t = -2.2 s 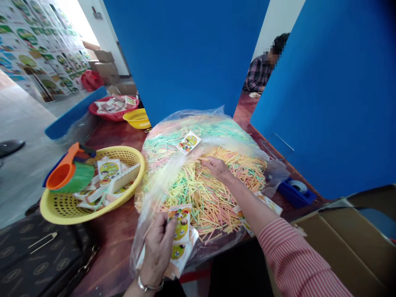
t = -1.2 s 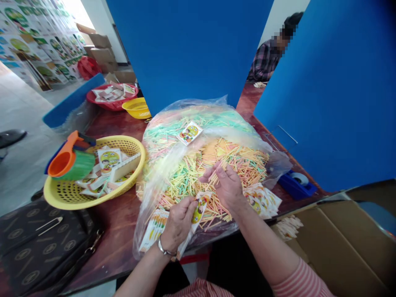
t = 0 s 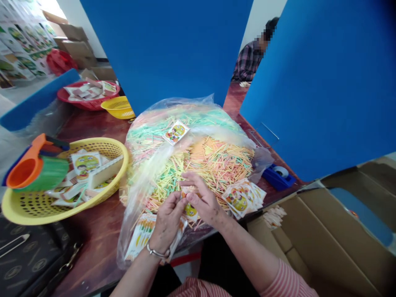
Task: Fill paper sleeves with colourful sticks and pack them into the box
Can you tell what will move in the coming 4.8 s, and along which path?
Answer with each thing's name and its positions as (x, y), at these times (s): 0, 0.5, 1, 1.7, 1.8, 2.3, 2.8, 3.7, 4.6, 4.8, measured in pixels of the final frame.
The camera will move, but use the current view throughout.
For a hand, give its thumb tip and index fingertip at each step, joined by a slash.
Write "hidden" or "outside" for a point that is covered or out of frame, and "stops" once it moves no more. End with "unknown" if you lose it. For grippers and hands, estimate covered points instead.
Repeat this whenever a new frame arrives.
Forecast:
printed paper sleeve: (191, 206) (233, 201) (226, 203) (226, 203) (226, 203) hidden hidden hidden hidden hidden
printed paper sleeve: hidden hidden (170, 231) (170, 232) (169, 229) (182, 211) (186, 215) (190, 211) (228, 206) (227, 207)
bunch of colourful sticks: hidden hidden hidden hidden (196, 156) (202, 163) (197, 176) (188, 194) hidden hidden
left hand: (188, 200)/(188, 200) (196, 213)/(196, 209) (168, 230)/(165, 225) (157, 223)/(161, 221) (157, 220)/(160, 223) (176, 208)/(178, 211) (182, 209)/(184, 215) (186, 206)/(185, 207) (182, 221)/(183, 220) (166, 228)/(165, 225)
right hand: (190, 194)/(186, 179) (229, 202)/(228, 201) (202, 162)/(198, 160) (197, 156)/(197, 160) (197, 153)/(198, 159) (202, 160)/(198, 163) (201, 173)/(196, 175) (195, 187)/(189, 173) (223, 179)/(217, 173) (201, 163)/(198, 163)

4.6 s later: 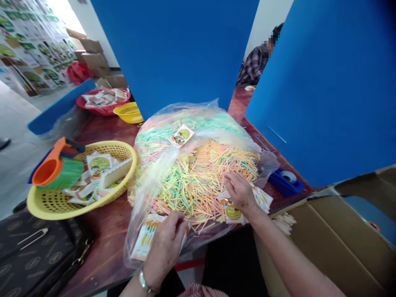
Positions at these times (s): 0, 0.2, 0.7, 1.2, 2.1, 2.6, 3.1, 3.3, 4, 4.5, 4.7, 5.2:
printed paper sleeve: hidden (176, 234) (175, 232) (174, 231) (184, 212) (196, 223) (195, 221) (192, 222) (191, 225) (189, 226) (189, 225) (190, 219)
bunch of colourful sticks: hidden hidden hidden (197, 156) (201, 164) (203, 180) (203, 188) (202, 189) (202, 184) (199, 187) (199, 188) (198, 194)
left hand: (185, 223)/(186, 223) (169, 230)/(169, 226) (172, 226)/(168, 224) (166, 224)/(168, 223) (181, 209)/(183, 215) (193, 215)/(192, 224) (193, 214)/(192, 222) (193, 214)/(193, 221) (192, 216)/(189, 223) (192, 217)/(190, 221) (191, 216)/(189, 221) (190, 212)/(190, 214)
right hand: (226, 182)/(221, 176) (205, 165)/(202, 166) (201, 162)/(198, 159) (201, 161)/(199, 160) (199, 163)/(197, 163) (207, 177)/(206, 177) (206, 182)/(204, 184) (207, 182)/(205, 184) (204, 180)/(201, 180) (200, 183)/(196, 184) (198, 185)/(196, 186) (194, 196)/(191, 193)

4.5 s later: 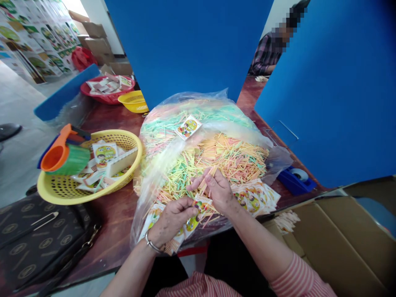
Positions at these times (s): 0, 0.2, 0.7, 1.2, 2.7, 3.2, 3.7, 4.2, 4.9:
printed paper sleeve: (194, 218) (195, 217) (195, 211) (196, 215) (224, 217) (234, 205) stops
bunch of colourful sticks: (207, 180) (207, 181) (206, 188) hidden hidden hidden hidden hidden hidden
left hand: (198, 210)/(196, 213) (198, 209)/(195, 213) (196, 204)/(195, 206) (197, 206)/(197, 208) (221, 215)/(221, 212) (220, 217)/(223, 210) (178, 217)/(178, 208) (172, 212)/(176, 207) (168, 207)/(170, 205)
right hand: (208, 176)/(204, 177) (207, 178)/(204, 179) (202, 189)/(199, 186) (195, 201)/(186, 190) (225, 208)/(223, 201) (233, 179)/(229, 171) (203, 156)/(204, 157) (204, 156)/(204, 156) (207, 146)/(205, 150)

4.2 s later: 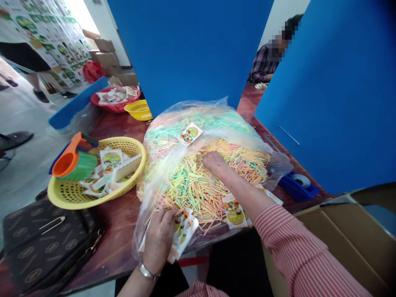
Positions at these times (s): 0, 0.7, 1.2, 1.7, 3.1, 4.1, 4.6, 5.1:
printed paper sleeve: (181, 227) (177, 222) (185, 203) (196, 213) (231, 211) (233, 214) stops
printed paper sleeve: hidden hidden hidden hidden (176, 223) (181, 228) stops
bunch of colourful sticks: hidden (207, 153) (212, 161) (203, 183) hidden hidden hidden hidden
left hand: (174, 218)/(178, 213) (170, 212)/(171, 211) (184, 200)/(185, 207) (196, 204)/(196, 208) (217, 221)/(218, 221) (178, 224)/(174, 216) (175, 219)/(169, 219) (170, 215)/(171, 218)
right hand: (205, 162)/(205, 162) (208, 152)/(206, 156) (209, 161)/(205, 165) (208, 178)/(204, 179) (231, 213)/(227, 206) (207, 159)/(207, 158) stops

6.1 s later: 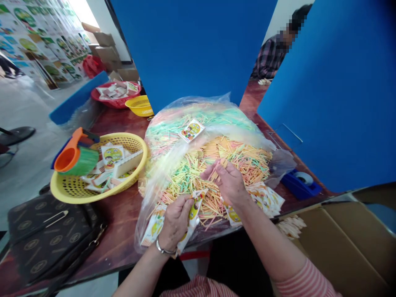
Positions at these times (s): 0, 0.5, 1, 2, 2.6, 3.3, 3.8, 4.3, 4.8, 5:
printed paper sleeve: (194, 206) (199, 210) (200, 209) (199, 205) (233, 214) (240, 211) (245, 216) hidden hidden hidden
bunch of colourful sticks: (217, 168) (208, 183) (207, 183) (206, 184) hidden hidden hidden hidden hidden hidden
stack of filled paper sleeves: (264, 200) (264, 200) (264, 200) (264, 200) (265, 201) (255, 205) (254, 209) (263, 203) (268, 207) (266, 206)
left hand: (193, 202)/(196, 207) (198, 204)/(198, 210) (197, 204)/(199, 206) (197, 200)/(198, 200) (230, 211)/(230, 213) (239, 211)/(235, 207) (243, 212)/(234, 201) (248, 212)/(242, 193) (252, 216)/(250, 200) (251, 217)/(249, 199)
right hand: (217, 166)/(214, 167) (212, 174)/(208, 176) (207, 179)/(203, 181) (207, 190)/(206, 169) (249, 199)/(244, 187) (254, 209)/(257, 193) (254, 213)/(260, 199) (261, 216)/(257, 194) (261, 215)/(262, 198) (262, 217)/(260, 195)

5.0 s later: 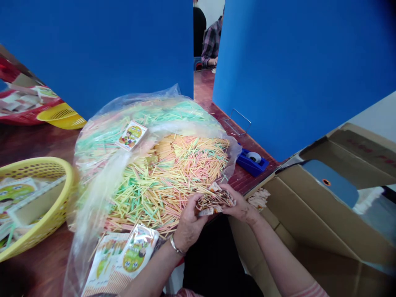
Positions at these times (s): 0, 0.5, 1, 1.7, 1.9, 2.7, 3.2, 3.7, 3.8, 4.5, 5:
stack of filled paper sleeves: (214, 200) (215, 201) (211, 196) (221, 197) (216, 196) (218, 196) (218, 195) (213, 196) (212, 195) (268, 184) (286, 208)
left hand: (208, 214)/(204, 195) (210, 215)/(208, 188) (207, 209)/(193, 184) (218, 214)/(211, 187) (221, 218)/(207, 182) (218, 210)/(211, 187) (217, 209)/(212, 187) (214, 204)/(210, 187) (214, 204)/(203, 180) (217, 210)/(219, 187) (218, 214)/(225, 196)
right hand: (219, 210)/(216, 188) (218, 216)/(215, 186) (219, 212)/(217, 185) (220, 209)/(218, 187) (220, 212)/(217, 184) (221, 210)/(218, 184) (223, 214)/(219, 179) (212, 211)/(208, 190) (210, 207)/(208, 187) (264, 192)/(258, 179) (287, 212)/(283, 206)

